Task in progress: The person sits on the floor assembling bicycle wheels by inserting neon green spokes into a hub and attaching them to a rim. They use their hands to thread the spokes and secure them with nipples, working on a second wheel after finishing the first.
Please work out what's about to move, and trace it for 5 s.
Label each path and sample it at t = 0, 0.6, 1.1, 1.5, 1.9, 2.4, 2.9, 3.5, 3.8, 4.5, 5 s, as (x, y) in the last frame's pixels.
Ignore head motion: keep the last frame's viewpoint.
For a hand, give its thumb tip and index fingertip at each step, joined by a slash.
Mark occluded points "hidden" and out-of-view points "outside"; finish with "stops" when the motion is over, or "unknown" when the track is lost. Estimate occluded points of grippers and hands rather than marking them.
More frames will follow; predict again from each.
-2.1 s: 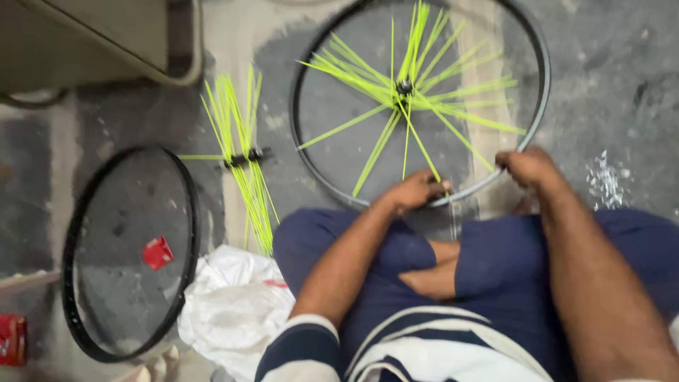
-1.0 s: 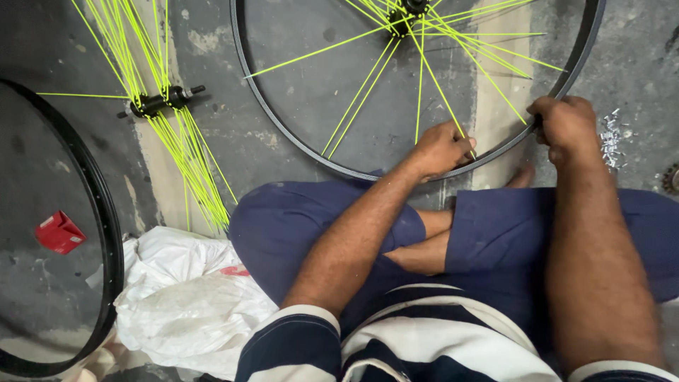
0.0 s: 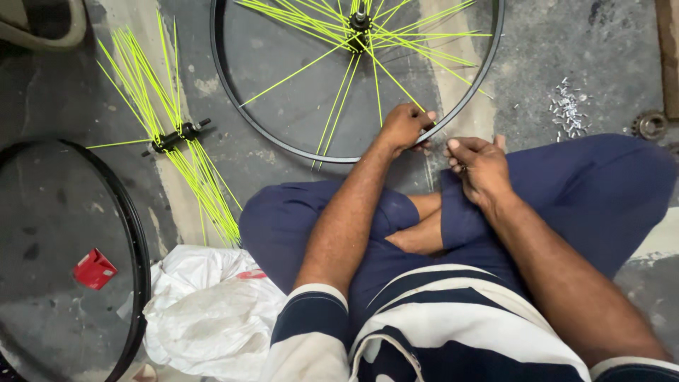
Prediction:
bicycle wheel with neon green spokes: (359, 29) (357, 30) (356, 33) (356, 32) (357, 31) (357, 31) (357, 31) (357, 31) (358, 28) (361, 39) (372, 38)
handful of silver spoke nipples: (463, 167) (460, 160) (457, 158) (456, 158) (454, 161) (451, 160) (451, 158) (450, 159) (452, 155) hidden hidden
left hand: (435, 112)/(431, 124) (433, 113)/(429, 125) (434, 113)/(430, 126) (435, 113)/(430, 125) (435, 113)/(430, 125) (436, 113)/(431, 125) (436, 112)/(432, 124) (436, 112)/(431, 124) (437, 110)/(432, 123) (406, 145)/(399, 141) (415, 132)/(407, 129)
right hand: (453, 143)/(452, 144) (454, 142)/(453, 136) (452, 140)/(452, 134) (453, 139)/(453, 135) (453, 135)/(447, 141) (456, 128)/(447, 140) (456, 127)/(446, 141) (459, 129)/(446, 146) (462, 123)/(446, 140) (440, 128)/(440, 132) (455, 125)/(452, 130)

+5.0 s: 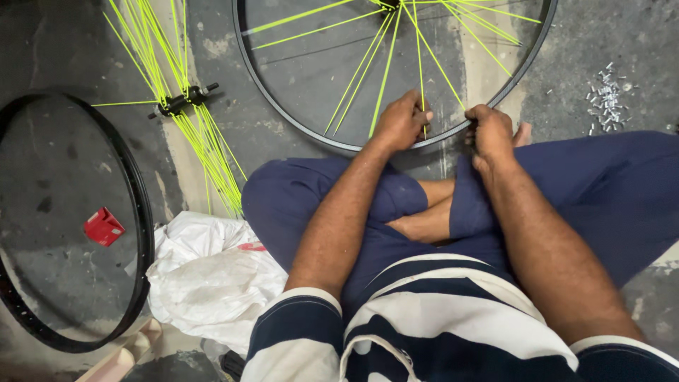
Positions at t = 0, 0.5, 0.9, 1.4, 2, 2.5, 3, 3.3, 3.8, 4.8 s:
bicycle wheel with neon green spokes: (393, 4) (393, 6) (394, 3) (393, 4) outside outside outside stops
left hand: (429, 113)/(422, 109) (434, 114)/(425, 110) (433, 115)/(422, 107) (435, 114)/(423, 105) (442, 112)/(433, 117) (458, 95)/(445, 103) stops
right hand: (473, 109)/(470, 114) (475, 107)/(473, 112) (476, 106)/(477, 111) (478, 105)/(478, 109) (494, 93)/(487, 101) (467, 131)/(464, 126) (469, 130)/(460, 125) (470, 125)/(466, 129) (469, 127)/(463, 127) (462, 130)/(461, 125)

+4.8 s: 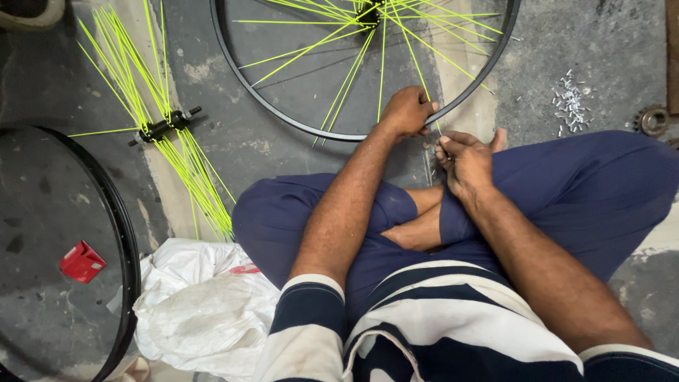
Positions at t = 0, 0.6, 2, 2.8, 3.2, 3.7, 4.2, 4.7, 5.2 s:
bicycle wheel with neon green spokes: (366, 8) (365, 9) (365, 8) (364, 9) (365, 9) (378, 25) (381, 21) (373, 8) (370, 12)
handful of silver spoke nipples: (450, 157) (443, 154) (441, 156) (440, 154) (442, 153) (478, 111) (476, 104) (464, 107) (451, 119)
left hand: (438, 104)/(425, 111) (438, 104)/(425, 110) (439, 103)/(427, 108) (438, 103)/(425, 109) (439, 102)/(426, 108) (454, 161)/(446, 155) (457, 162)/(461, 157) (442, 168)/(442, 166) (429, 166)/(427, 163)
right hand: (446, 138)/(445, 133) (449, 131)/(438, 140) (449, 125)/(437, 140) (452, 125)/(436, 138) (456, 118)/(439, 137) (484, 66)/(467, 89) (484, 60)/(463, 87) (470, 66)/(453, 90) (452, 80)/(440, 104)

